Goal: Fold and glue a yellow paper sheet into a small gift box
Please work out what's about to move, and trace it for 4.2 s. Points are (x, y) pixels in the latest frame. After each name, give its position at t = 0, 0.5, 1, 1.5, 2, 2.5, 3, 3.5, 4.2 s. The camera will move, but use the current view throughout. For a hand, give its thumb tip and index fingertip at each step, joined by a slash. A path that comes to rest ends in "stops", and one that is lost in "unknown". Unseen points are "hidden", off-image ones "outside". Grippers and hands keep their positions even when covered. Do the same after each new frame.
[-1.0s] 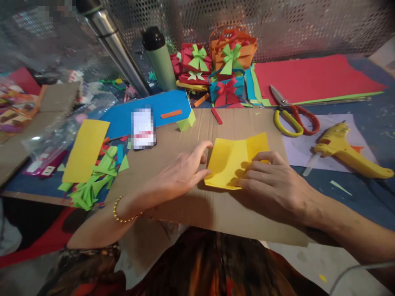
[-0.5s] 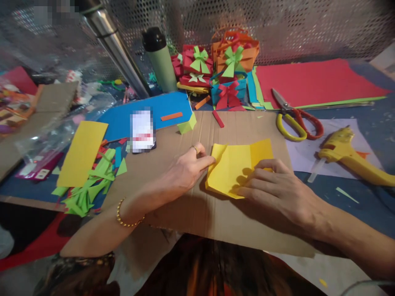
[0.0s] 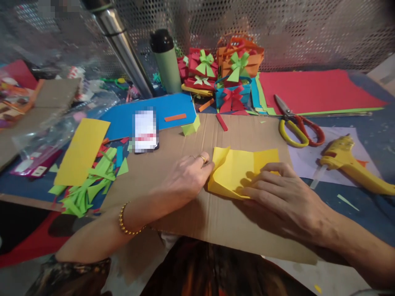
creased yellow paper sheet: (241, 172) (240, 171) (242, 173) (240, 178) (242, 183) (247, 179) (243, 178) (245, 175) (247, 177)
left hand: (204, 168)/(210, 168) (210, 171)/(210, 170) (204, 171)/(209, 172) (204, 179)/(212, 179) (212, 188)/(215, 192) (214, 191)/(218, 196) (208, 186)/(238, 186) (233, 209)/(243, 195) (236, 197)/(236, 199)
right hand: (248, 197)/(243, 198) (252, 200)/(246, 191) (270, 163)/(279, 180) (261, 169)/(257, 176) (259, 168)/(256, 169) (275, 153)/(273, 168) unknown

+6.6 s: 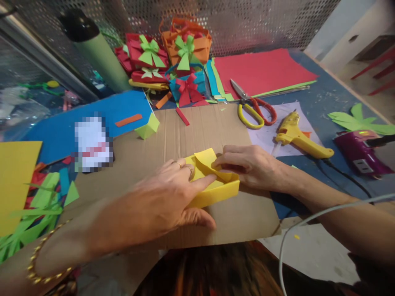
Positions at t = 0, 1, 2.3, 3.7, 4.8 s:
creased yellow paper sheet: (211, 178) (207, 180) (208, 180) (214, 206) (194, 203)
left hand: (219, 229)/(217, 181) (194, 191)/(189, 197) (193, 200)/(199, 181) (225, 237)/(212, 198) (208, 231)/(195, 200)
right hand: (222, 166)/(215, 171) (220, 171)/(210, 166) (217, 166)/(207, 163) (231, 183)/(226, 194) (210, 195)/(208, 193)

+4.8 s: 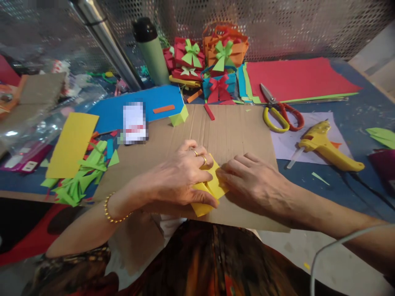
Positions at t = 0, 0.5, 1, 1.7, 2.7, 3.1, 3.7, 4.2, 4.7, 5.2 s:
left hand: (220, 208)/(209, 184) (217, 207)/(210, 182) (219, 207)/(210, 182) (217, 206)/(209, 180) (217, 207)/(208, 183) (216, 207)/(207, 183) (217, 206)/(208, 182) (203, 213)/(206, 181) stops
right hand: (223, 184)/(222, 182) (226, 180)/(225, 179) (225, 177)/(217, 174) (211, 154)/(209, 157) (214, 158)/(211, 159) (211, 157)/(211, 161) (217, 158)/(211, 161) (214, 176)/(208, 166) stops

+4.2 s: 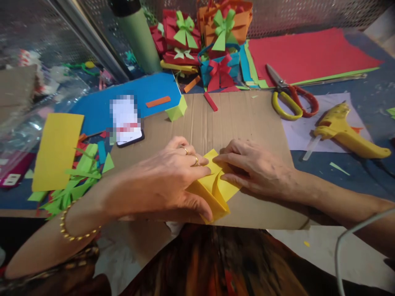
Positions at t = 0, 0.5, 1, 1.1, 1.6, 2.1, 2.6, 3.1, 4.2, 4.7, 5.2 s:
left hand: (217, 219)/(215, 182) (216, 217)/(213, 183) (216, 217)/(213, 182) (215, 217)/(210, 182) (214, 213)/(213, 182) (217, 219)/(208, 186) (205, 154)/(199, 158) (202, 155)/(206, 158) (204, 157)/(208, 163) (207, 156)/(206, 164) (208, 157)/(205, 168)
right hand: (222, 174)/(214, 164) (221, 175)/(214, 164) (221, 176)/(213, 162) (221, 176)/(214, 162) (220, 176)/(213, 160) (221, 174)/(217, 172) stops

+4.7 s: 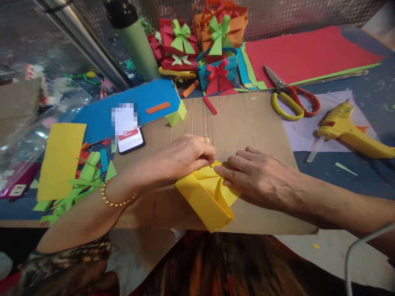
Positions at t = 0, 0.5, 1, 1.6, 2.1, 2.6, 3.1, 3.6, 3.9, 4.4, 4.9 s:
left hand: (208, 160)/(208, 168) (210, 161)/(206, 172) (207, 160)/(211, 169) (207, 159)/(200, 170) (201, 158)/(200, 172) (208, 159)/(201, 166) (201, 159)/(199, 164) (200, 161)/(202, 162) (195, 163)/(203, 162) (203, 159)/(199, 162) (205, 156)/(200, 162)

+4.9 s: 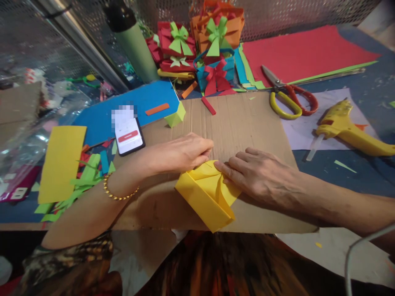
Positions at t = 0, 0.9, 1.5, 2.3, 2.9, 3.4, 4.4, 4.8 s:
creased yellow paper sheet: (208, 194) (209, 194) (207, 192) (208, 192) (209, 192) (209, 190) (219, 191) (222, 190)
left hand: (204, 156)/(200, 162) (201, 159)/(203, 163) (200, 158)/(202, 162) (209, 157)/(204, 159) (207, 157)/(203, 159) (205, 155)/(204, 159) (226, 196)/(221, 197) (244, 201)/(217, 190)
right hand: (229, 176)/(219, 170) (226, 176)/(219, 169) (230, 175)/(220, 170) (225, 175)/(218, 166) (225, 174)/(216, 159) (227, 171)/(213, 162) (228, 168)/(227, 165) (258, 179)/(246, 183)

